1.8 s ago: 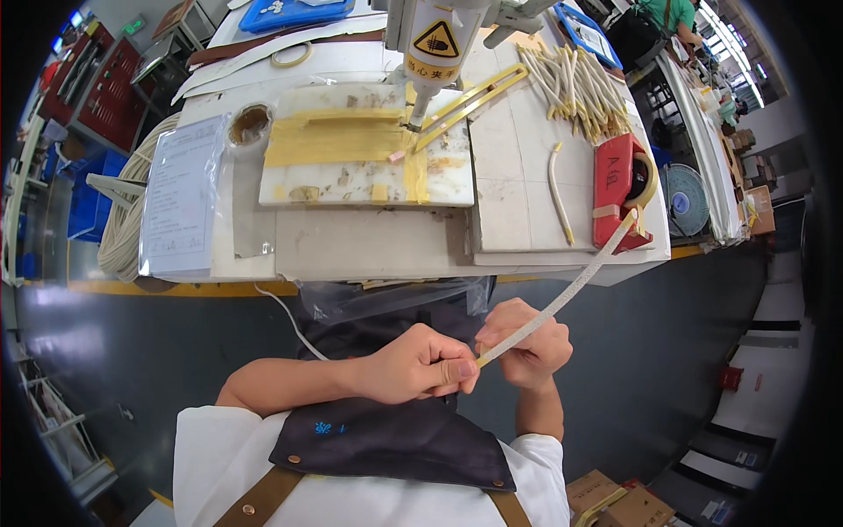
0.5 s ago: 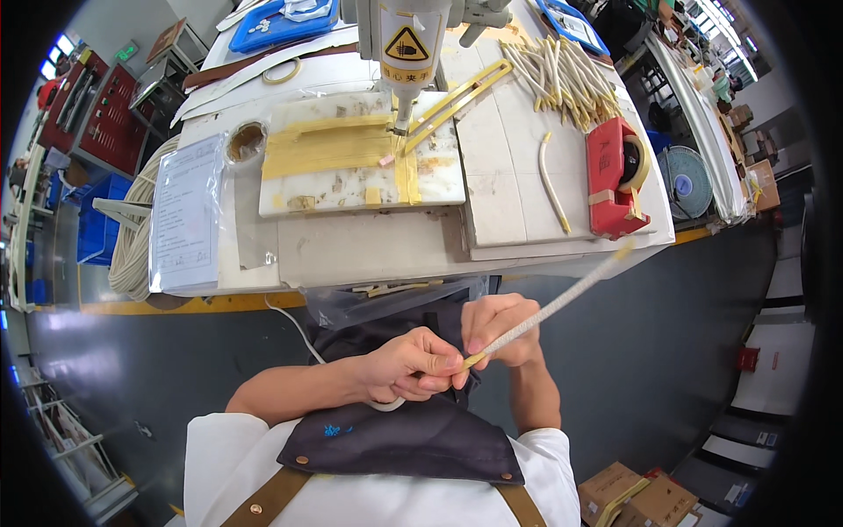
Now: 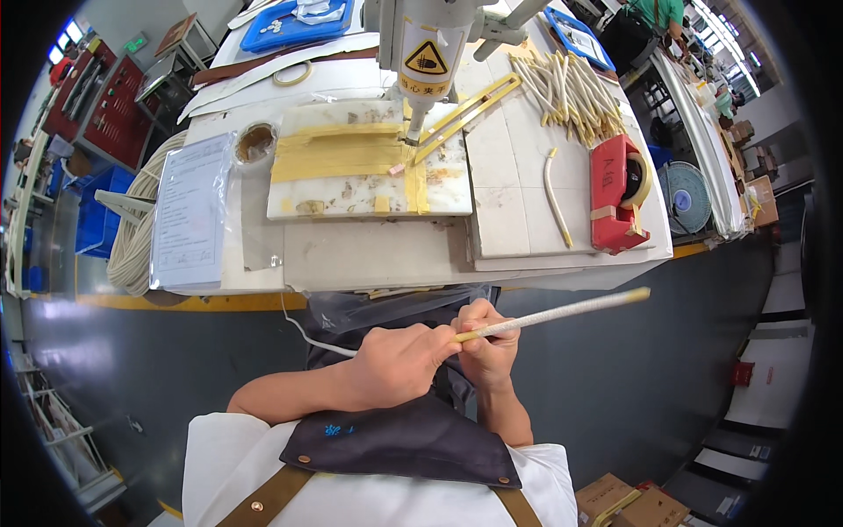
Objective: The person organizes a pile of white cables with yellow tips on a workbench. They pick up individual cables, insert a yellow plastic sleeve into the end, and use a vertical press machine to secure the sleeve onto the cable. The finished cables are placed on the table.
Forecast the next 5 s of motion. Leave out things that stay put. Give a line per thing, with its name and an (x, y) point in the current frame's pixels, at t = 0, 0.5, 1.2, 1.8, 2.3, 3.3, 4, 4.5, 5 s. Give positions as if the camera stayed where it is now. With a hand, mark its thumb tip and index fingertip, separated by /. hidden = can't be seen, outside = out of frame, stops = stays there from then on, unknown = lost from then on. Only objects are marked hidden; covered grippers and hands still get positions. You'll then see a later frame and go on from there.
long white cord: (485, 331) (452, 300) (407, 177) (400, 173) (383, 178) (395, 176) stops
press lever with red knob: (527, 12) (527, 12) (527, 12) (527, 12) (527, 12) (527, 12) (527, 12) (527, 12) (540, 65)
left hand: (454, 347)/(455, 335) (420, 310)/(434, 326) (375, 206)/(379, 191) (372, 190)/(378, 178) (349, 201)/(356, 188) (358, 204)/(380, 179) (358, 207)/(382, 180) (366, 195)/(386, 175) (364, 197)/(383, 174)
right hand: (463, 348)/(463, 326) (499, 280)/(475, 274) (466, 137)/(467, 131) (462, 125)/(469, 115) (452, 132)/(464, 116) (452, 146)/(468, 127) (451, 142)/(464, 122) (666, 32)/(632, 3) (660, 234)/(613, 229)

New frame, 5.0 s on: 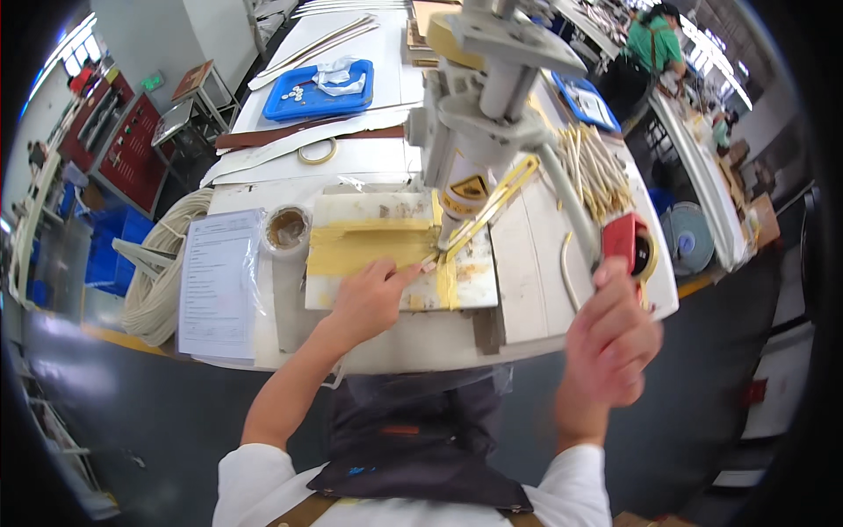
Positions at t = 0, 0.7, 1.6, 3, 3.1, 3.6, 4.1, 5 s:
long white cord: (424, 263) (393, 246) (378, 319) (346, 281) (348, 277) (383, 316) (451, 340) (492, 383)
press lever with red knob: (580, 224) (605, 94) stops
short white cable with yellow tips: hidden (508, 183) (551, 270) (552, 280) stops
strip of yellow tape: hidden hidden hidden hidden hidden (632, 280) (635, 303) (458, 400)
left hand: (393, 288)/(411, 265) (389, 267)/(384, 255) (371, 327)/(374, 311) (296, 291)/(296, 285) (293, 288)/(293, 283) (341, 355)/(345, 352) (395, 379)/(399, 375) (446, 403)/(455, 388)
right hand: (654, 364)/(621, 349) (461, 251)/(446, 237) (552, 313)/(558, 298) (429, 292)/(429, 267) (451, 301)/(456, 260) (634, 283)/(631, 292) (646, 310)/(632, 310) (463, 405)/(467, 405)

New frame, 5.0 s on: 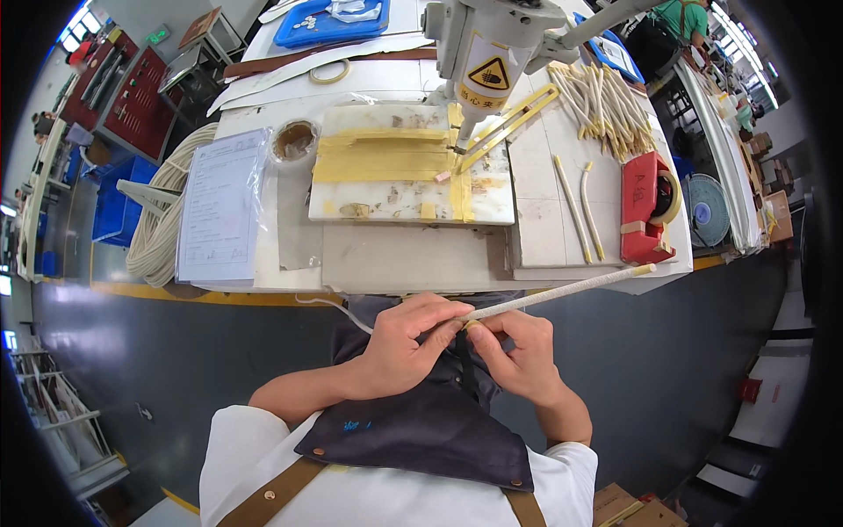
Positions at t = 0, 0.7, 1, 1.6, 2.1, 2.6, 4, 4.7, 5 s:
long white cord: (507, 306) (505, 339) (508, 332) (506, 344) (501, 331) (496, 321) (434, 178) (440, 179) (443, 174)
strip of yellow tape: (469, 323) (469, 350) (476, 348) (482, 360) (479, 341) (474, 338) hidden hidden hidden
left hand: (456, 324)/(467, 308) (468, 331)/(469, 344) (479, 352)/(473, 340) (472, 363)/(471, 390) (455, 347)/(459, 331) (461, 349)/(461, 356) (399, 203)/(410, 189) (398, 211)/(418, 187) (407, 201)/(424, 185)
right hand: (474, 329)/(478, 331) (477, 353)/(487, 343) (491, 346)/(492, 336) (483, 354)/(496, 292) (473, 360)/(471, 328) (465, 334)/(464, 302) (486, 135)/(501, 126) (491, 137)/(513, 126) (564, 82)/(579, 70)

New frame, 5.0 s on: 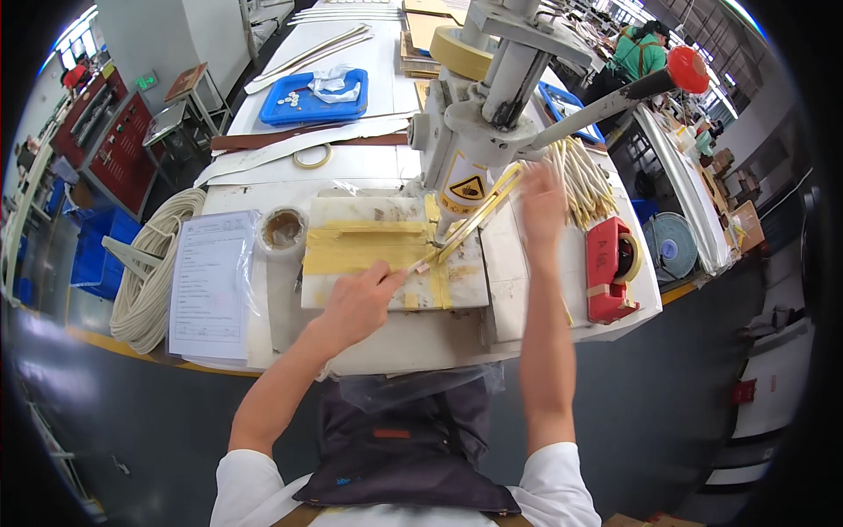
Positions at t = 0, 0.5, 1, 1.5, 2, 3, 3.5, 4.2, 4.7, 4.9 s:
long white cord: (419, 263) (409, 269) (371, 276) (383, 357) (362, 341) (341, 287) (340, 280) (463, 385) (483, 345) (490, 358)
press lever with red knob: (609, 104) (558, 216) (588, 116) (582, 104) stops
short white cable with yellow tips: hidden hidden (516, 228) (484, 202) (505, 265) (531, 282) stops
strip of yellow tape: hidden hidden hidden hidden hidden hidden hidden (625, 289) (610, 331) (534, 388)
left hand: (387, 290)/(402, 275) (381, 292)/(396, 277) (359, 310)/(355, 292) (366, 378)/(365, 364) (338, 364)/(346, 351) (291, 294)/(290, 288) (285, 288)/(287, 286) (403, 391)/(407, 393) (433, 366)/(438, 365) (447, 379)/(451, 372)
right hand: (526, 171)/(539, 155) (635, 344)/(583, 324) (646, 58)/(602, 50) (439, 256)/(430, 247) (518, 304)/(521, 303) (414, 288)/(418, 281) (511, 282)/(524, 257) (638, 286)/(624, 286) (618, 321)/(611, 324) (540, 386)/(542, 389)

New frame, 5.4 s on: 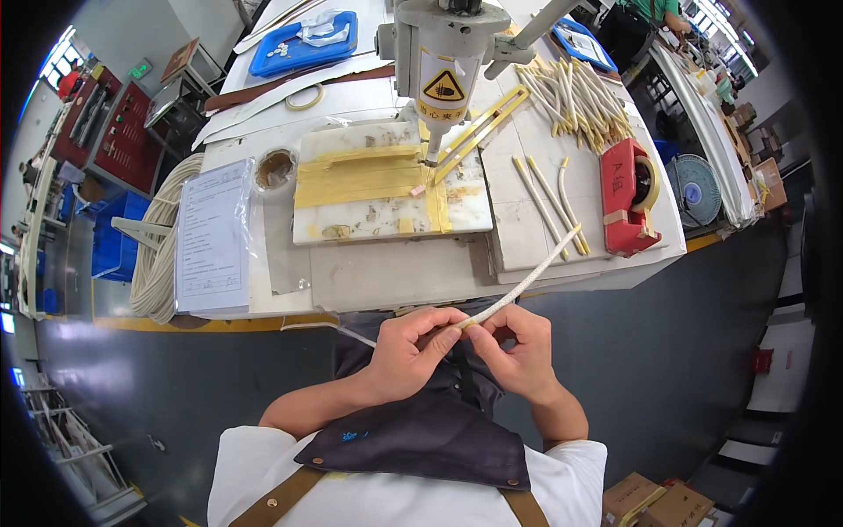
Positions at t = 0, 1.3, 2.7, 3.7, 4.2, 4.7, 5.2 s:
long white cord: (498, 306) (519, 346) (457, 256) (409, 193) (420, 188) (411, 191) (419, 190)
strip of yellow tape: (465, 324) (491, 350) (432, 281) hidden hidden hidden hidden
left hand: (459, 333)/(466, 320) (480, 360)/(483, 381) (420, 293)/(427, 288) (381, 218)/(388, 204) (395, 216)/(402, 200) (391, 213)/(395, 199) (387, 219)/(401, 197)
right hand: (473, 331)/(482, 332) (497, 335)/(520, 295) (500, 212)/(480, 222) (461, 151)/(475, 141) (467, 153)/(479, 142) (468, 149)/(480, 141) (469, 154)/(485, 134)

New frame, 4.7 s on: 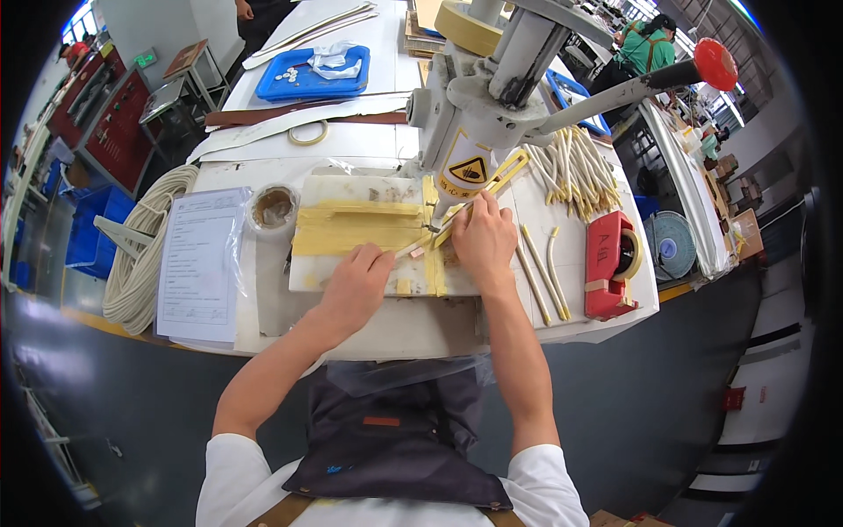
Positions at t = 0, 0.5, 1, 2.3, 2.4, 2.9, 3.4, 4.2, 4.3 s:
long white cord: (408, 248) (416, 248) (417, 246) (399, 245) (397, 242) (391, 233) (389, 232) (377, 347) (355, 317)
press lever with red knob: (626, 92) (626, 92) (626, 92) (610, 121) (606, 96) (596, 88) stops
short white cable with yellow tips: hidden hidden hidden (478, 193) (478, 193) (498, 179) (512, 251) (521, 271) (521, 271)
left hand: (388, 269)/(393, 255) (383, 274)/(399, 254) (387, 270)/(400, 253) (390, 259)/(395, 245) (390, 255)/(389, 243) (384, 249)/(381, 241) (383, 249)/(378, 241) (355, 356)/(356, 346) (321, 333)/(318, 318)
right hand: (466, 211)/(478, 204) (466, 215)/(483, 196) (464, 213)/(485, 193) (734, 123)/(697, 118) (723, 71)/(677, 41) (449, 240)/(436, 223) (502, 280)/(506, 277) (408, 348)/(406, 339) (411, 311)/(412, 303)

